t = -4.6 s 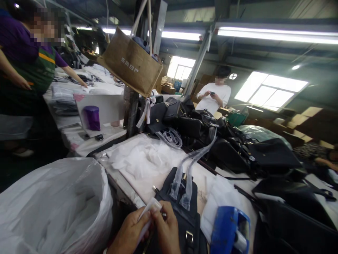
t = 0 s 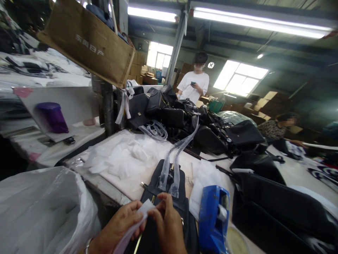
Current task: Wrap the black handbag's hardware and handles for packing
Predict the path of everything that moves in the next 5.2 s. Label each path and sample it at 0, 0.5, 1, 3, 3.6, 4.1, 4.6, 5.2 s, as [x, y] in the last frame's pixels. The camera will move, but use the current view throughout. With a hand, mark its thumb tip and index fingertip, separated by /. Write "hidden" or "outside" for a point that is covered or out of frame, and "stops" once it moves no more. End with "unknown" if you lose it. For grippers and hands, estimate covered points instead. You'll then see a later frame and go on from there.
black leather backpack: [168, 205] [167, 203] [166, 208] hidden hidden hidden [164, 230] [164, 228]
piece of clear tape: [154, 202] [149, 204] [145, 205] hidden hidden hidden hidden hidden
right hand: [154, 210]/[156, 200] [151, 208]/[149, 198] [146, 208]/[144, 203] outside/[214, 249] outside outside outside outside

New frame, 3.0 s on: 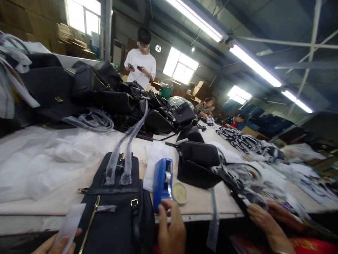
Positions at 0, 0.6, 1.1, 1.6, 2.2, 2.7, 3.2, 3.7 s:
black leather backpack: hidden hidden hidden [123, 215] [123, 213] [125, 205] [126, 202] [123, 199]
long white foam wrap: hidden hidden hidden [63, 246] [63, 246] [57, 249] [62, 248] [54, 251]
piece of clear tape: hidden [175, 199] [173, 209] [172, 209] [165, 219] outside [66, 246] hidden
right hand: [160, 211]/[158, 207] [177, 202]/[174, 208] [173, 210]/[173, 218] [170, 214]/[171, 214] [166, 223]/[166, 225] outside [78, 241]/[78, 221] [69, 242]/[56, 233]

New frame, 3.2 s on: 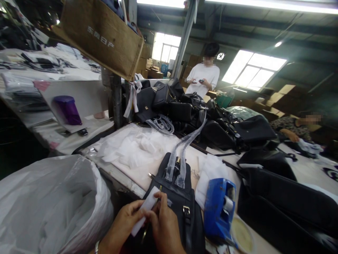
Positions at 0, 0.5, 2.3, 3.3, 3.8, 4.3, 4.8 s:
black leather backpack: [173, 203] [172, 198] [173, 166] stops
small white foam sheet: hidden hidden [232, 152] [244, 153] [248, 151] stops
right hand: [152, 213]/[153, 198] [147, 209]/[143, 197] [239, 151]/[238, 151] [233, 161]/[229, 156] [230, 155]/[232, 154] [239, 156]/[241, 154] [244, 158]/[245, 154]

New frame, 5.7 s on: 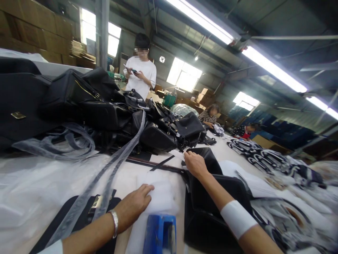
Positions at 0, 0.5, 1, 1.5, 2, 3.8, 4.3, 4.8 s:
small white foam sheet: [178, 155] [181, 160] [178, 164] [180, 165] [176, 168] hidden outside outside
small white foam sheet: [157, 190] [142, 174] [130, 176] [140, 191] [147, 197] hidden hidden hidden
left hand: [145, 199]/[149, 204] [128, 180]/[137, 177] [120, 185]/[128, 177] [124, 197]/[137, 190] [128, 212]/[134, 205] unknown
right hand: [187, 158]/[186, 158] [190, 162]/[191, 164] [189, 167]/[190, 170] [189, 168]/[190, 171] [186, 172]/[186, 176] [213, 237]/[212, 235] outside outside

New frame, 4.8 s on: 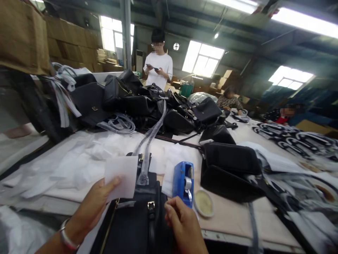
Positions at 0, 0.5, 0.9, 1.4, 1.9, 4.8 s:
black leather backpack: [135, 212] [132, 221] [128, 214] [127, 213] [125, 211] [130, 212]
small white foam sheet: [121, 177] [124, 200] [137, 213] [143, 216] [146, 213] [156, 217]
left hand: [125, 175]/[129, 172] [124, 199]/[127, 192] [139, 211]/[144, 205] [145, 215]/[151, 207] [146, 213]/[153, 205] [160, 219]/[164, 211]
right hand: [168, 205]/[166, 212] [155, 232]/[153, 202] [150, 224]/[153, 203] [155, 216]/[155, 205] [156, 208]/[156, 203] [167, 209]/[170, 195]

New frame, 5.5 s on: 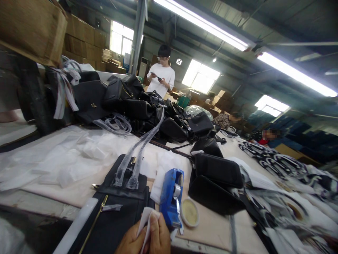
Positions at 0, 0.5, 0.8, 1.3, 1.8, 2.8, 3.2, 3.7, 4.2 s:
black leather backpack: [117, 213] [134, 183] [130, 187] [119, 214] stops
small white foam sheet: [147, 222] [155, 210] [155, 213] [153, 221] [158, 216] [146, 232] stops
piece of clear tape: hidden hidden hidden hidden hidden [180, 211] [184, 216] [180, 231] [160, 229]
left hand: [154, 225]/[157, 224] [189, 205]/[189, 200] unknown
right hand: [154, 219]/[150, 216] [272, 246]/[262, 241] [256, 242]/[246, 241] [158, 215]/[157, 215] [160, 218]/[159, 214] [182, 212]/[179, 219] [186, 221]/[183, 226] [181, 233]/[178, 241] [163, 233]/[157, 235]

